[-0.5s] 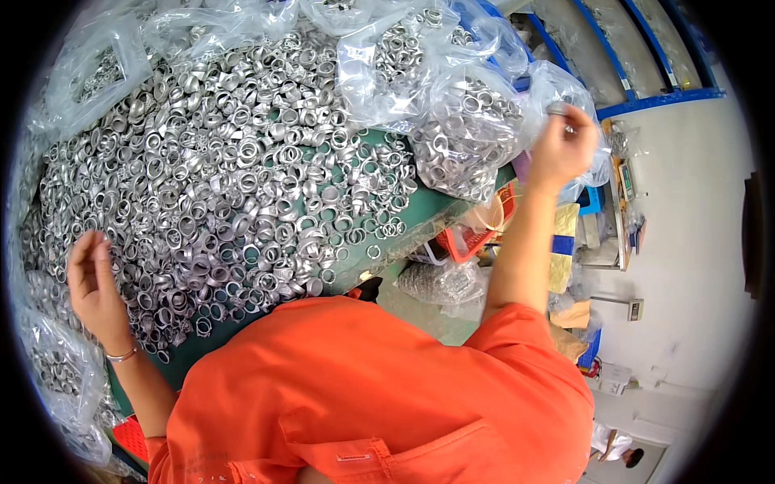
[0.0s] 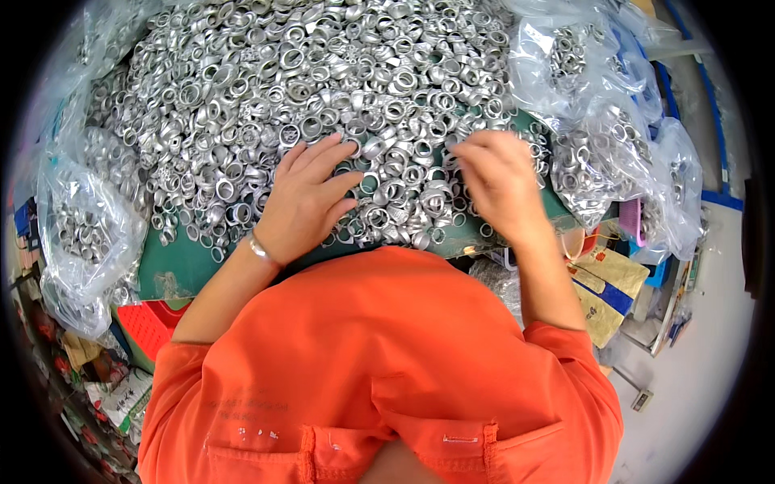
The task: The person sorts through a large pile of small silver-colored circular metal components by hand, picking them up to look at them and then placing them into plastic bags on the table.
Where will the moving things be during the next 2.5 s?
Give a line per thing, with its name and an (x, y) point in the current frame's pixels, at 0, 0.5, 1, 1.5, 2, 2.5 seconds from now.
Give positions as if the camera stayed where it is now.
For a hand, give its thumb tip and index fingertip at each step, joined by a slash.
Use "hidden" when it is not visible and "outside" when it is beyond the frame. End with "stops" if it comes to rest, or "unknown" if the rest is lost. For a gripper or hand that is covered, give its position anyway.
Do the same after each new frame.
wide ridged silver ring: hidden hidden (438, 150) (680, 165) hidden hidden
square-faced silver ring: hidden hidden hidden (340, 148) (382, 150) hidden
left hand: (347, 201)/(357, 177) (376, 190)/(375, 180) (355, 155)/(355, 144) (346, 140)/(348, 124) (378, 147)/(381, 139) (396, 162)/(394, 143)
right hand: (473, 164)/(466, 149) (423, 160)/(433, 156) (440, 147)/(429, 138) (682, 169)/(692, 160) (440, 163)/(459, 122) (400, 161)/(397, 153)

